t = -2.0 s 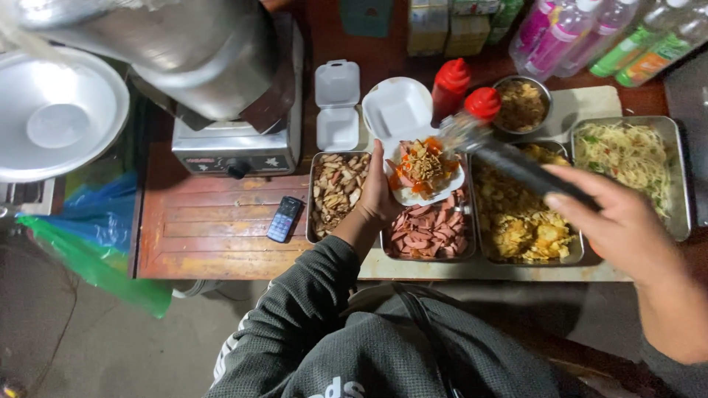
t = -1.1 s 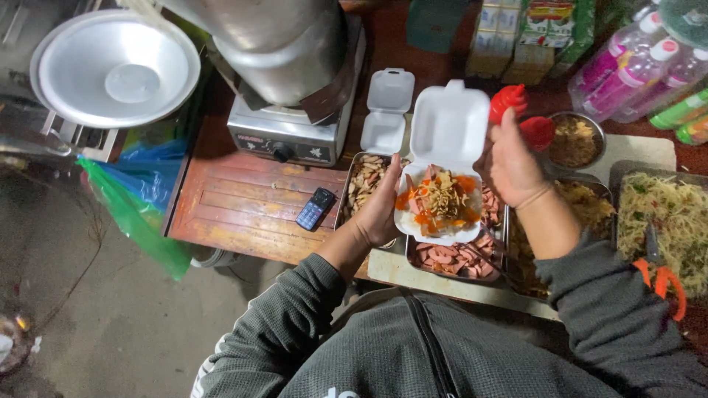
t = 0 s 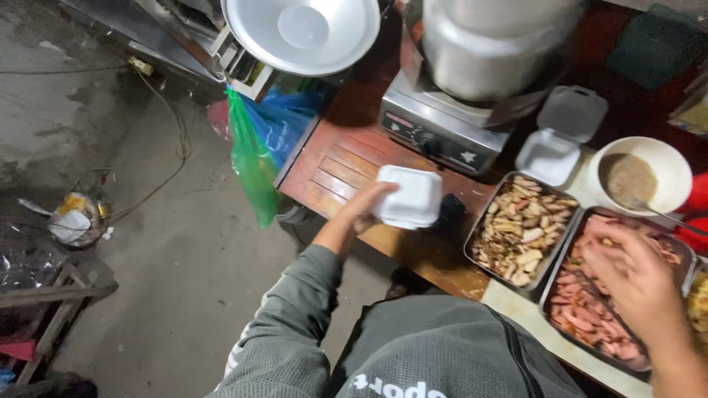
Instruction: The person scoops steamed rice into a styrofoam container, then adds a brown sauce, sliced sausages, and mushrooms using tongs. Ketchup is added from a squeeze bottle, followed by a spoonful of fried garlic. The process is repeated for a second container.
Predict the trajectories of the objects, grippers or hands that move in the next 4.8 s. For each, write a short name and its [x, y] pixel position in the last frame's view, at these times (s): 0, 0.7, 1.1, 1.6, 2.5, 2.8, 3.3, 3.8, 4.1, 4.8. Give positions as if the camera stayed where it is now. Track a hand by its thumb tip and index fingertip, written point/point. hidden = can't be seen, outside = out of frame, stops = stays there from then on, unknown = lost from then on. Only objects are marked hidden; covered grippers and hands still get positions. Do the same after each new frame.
white foam container of rice with toppings and ketchup: [408, 197] [312, 162] stops
left hand: [396, 187]/[397, 182] [293, 130]/[290, 123] [324, 76]/[378, 62] outside outside outside [370, 132]/[375, 126] [462, 140]/[451, 160] [557, 192]/[542, 209] [565, 242]/[565, 231]
right hand: [590, 255]/[592, 231] [551, 328]/[560, 318] [550, 337]/[561, 313] [524, 254]/[527, 229] [369, 6]/outside [368, 6]/outside [652, 340]/[657, 331] outside outside outside

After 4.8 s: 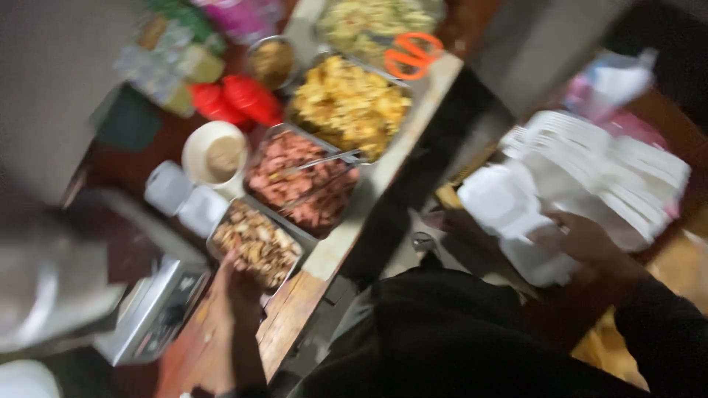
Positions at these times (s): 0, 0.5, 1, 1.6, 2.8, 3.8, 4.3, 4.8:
stack of open white foam containers: [518, 221] [444, 230] [251, 253] [169, 198] [118, 239] stops
left hand: [235, 254]/[242, 236] [221, 285]/[227, 274] [161, 357]/[167, 345] outside outside outside outside outside

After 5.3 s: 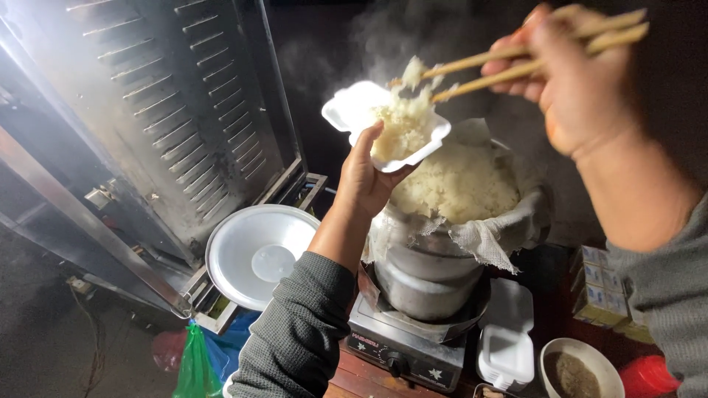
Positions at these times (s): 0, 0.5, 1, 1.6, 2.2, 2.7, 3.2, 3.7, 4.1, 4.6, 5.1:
white foam clamshell container: [387, 125] [375, 133] [338, 137] [337, 136] [331, 136] [356, 139] [365, 150] [352, 153] [358, 161] [365, 166] [365, 166]
pair of long wooden chopsticks: [520, 57] [567, 50] [525, 182] [538, 140] [529, 148] [461, 150] [561, 94] [515, 206] stops
portion of steamed rice: [403, 127] [390, 135] [355, 139] [354, 138] [351, 140] [385, 138] [391, 137] [381, 144] [386, 158] stops
left hand: [382, 124]/[382, 122] [387, 127]/[376, 121] [357, 134]/[333, 130] [362, 135]/[333, 130] [352, 137]/[331, 132] [376, 132]/[358, 126] [365, 136]/[373, 136] [364, 142]/[359, 136] [405, 141]/[376, 142] [383, 154]/[366, 156] [384, 160]/[371, 148]
right hand: [537, 16]/[529, 30] [603, 13]/[578, 32] [516, 157]/[510, 178] [537, 108]/[524, 132] [540, 121]/[521, 141] [442, 146]/[436, 143] [620, 60]/[588, 77] [565, 112]/[602, 94] [427, 166]/[431, 143] [458, 152]/[471, 120] [473, 117]/[473, 108]

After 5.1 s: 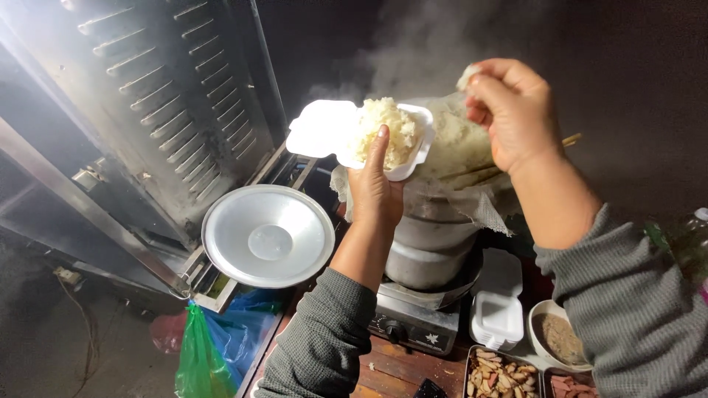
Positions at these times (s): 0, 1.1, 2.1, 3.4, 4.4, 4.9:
white foam clamshell container: [365, 136] [420, 224] [440, 287] outside [545, 381] [566, 360]
metal spoon: hidden hidden hidden [605, 374] [602, 357] [660, 378]
portion of steamed rice: [387, 132] [435, 238] [447, 327] outside outside [580, 379]
left hand: [385, 128]/[369, 119] [420, 234]/[421, 209] [400, 285]/[427, 286] outside [528, 357]/[537, 376] [551, 349]/[564, 350]
right hand: [472, 83]/[473, 74] [474, 235]/[470, 213] [466, 301]/[463, 280] [615, 377]/[626, 376] [647, 372]/[628, 365] [704, 376]/[685, 382]

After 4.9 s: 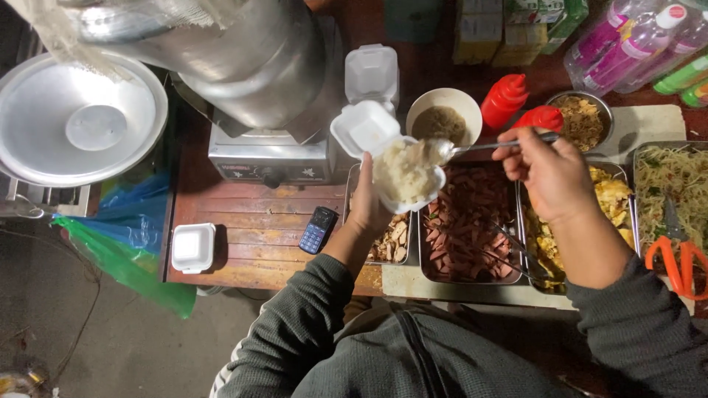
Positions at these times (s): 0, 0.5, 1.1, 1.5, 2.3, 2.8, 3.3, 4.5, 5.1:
white foam clamshell container: [392, 158] [394, 163] [392, 176] [367, 196] [354, 210] [329, 243] [288, 263] [393, 222] [362, 231]
metal tongs with black handle: [511, 252] [511, 252] [511, 252] [514, 243] [461, 272] [398, 269] [481, 264] [473, 279] [490, 260]
metal spoon: [487, 146] [478, 174] [477, 148] stops
portion of steamed rice: [404, 172] [406, 180] [404, 192] [378, 210] [363, 226] [337, 266] [299, 276] [399, 240] [369, 247]
left hand: [365, 153]/[399, 147] [359, 140]/[390, 149] [362, 160]/[392, 170] [326, 190]/[366, 185] [317, 210]/[363, 200] [287, 244]/[340, 228] [250, 263]/[294, 248] [358, 214]/[397, 211] [329, 218]/[373, 225]
right hand: [522, 132]/[504, 143] [506, 158]/[490, 163] [489, 153]/[491, 142] [502, 269]/[520, 221] [505, 294]/[490, 266] [435, 292]/[425, 265] [499, 287]/[507, 277] [502, 318]/[503, 289] [501, 291]/[506, 278]

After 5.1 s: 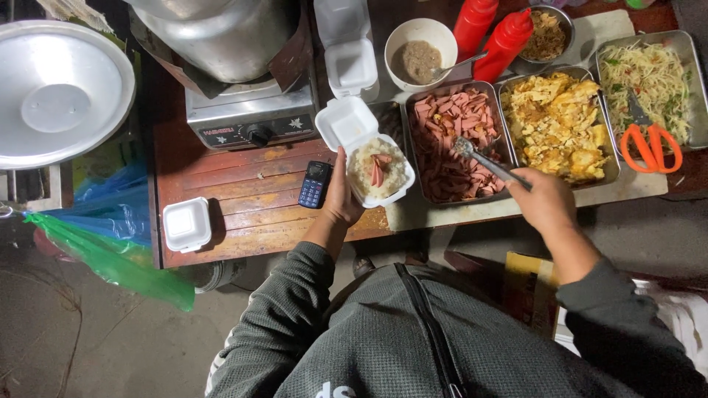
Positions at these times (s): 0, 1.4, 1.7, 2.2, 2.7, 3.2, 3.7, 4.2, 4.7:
white foam clamshell container: [368, 155] [360, 150] [365, 156] [357, 156] [352, 155] [339, 157] [342, 162] [340, 163] [323, 170]
metal tongs with black handle: [492, 165] [415, 208] [416, 199] [413, 213] [397, 229] [502, 174] [474, 171] [406, 195] [387, 215]
portion of steamed rice: [377, 170] [376, 171] [379, 183] [372, 177] [369, 166] [354, 174] [357, 180] [357, 180] [341, 185]
left hand: [335, 142]/[376, 152] [358, 159]/[373, 150] [366, 171]/[377, 164] [358, 165]/[370, 157] [356, 166]/[363, 155] [309, 159]/[348, 148] [304, 154]/[349, 155] [316, 165]/[352, 159] [306, 173]/[330, 166]
right hand: [507, 190]/[508, 179] [478, 207]/[474, 185] [474, 198]/[475, 178] [468, 212]/[469, 193] [455, 227]/[451, 209] [532, 184]/[538, 172] [490, 186]/[498, 175] [459, 207]/[456, 184] [453, 210]/[454, 187]

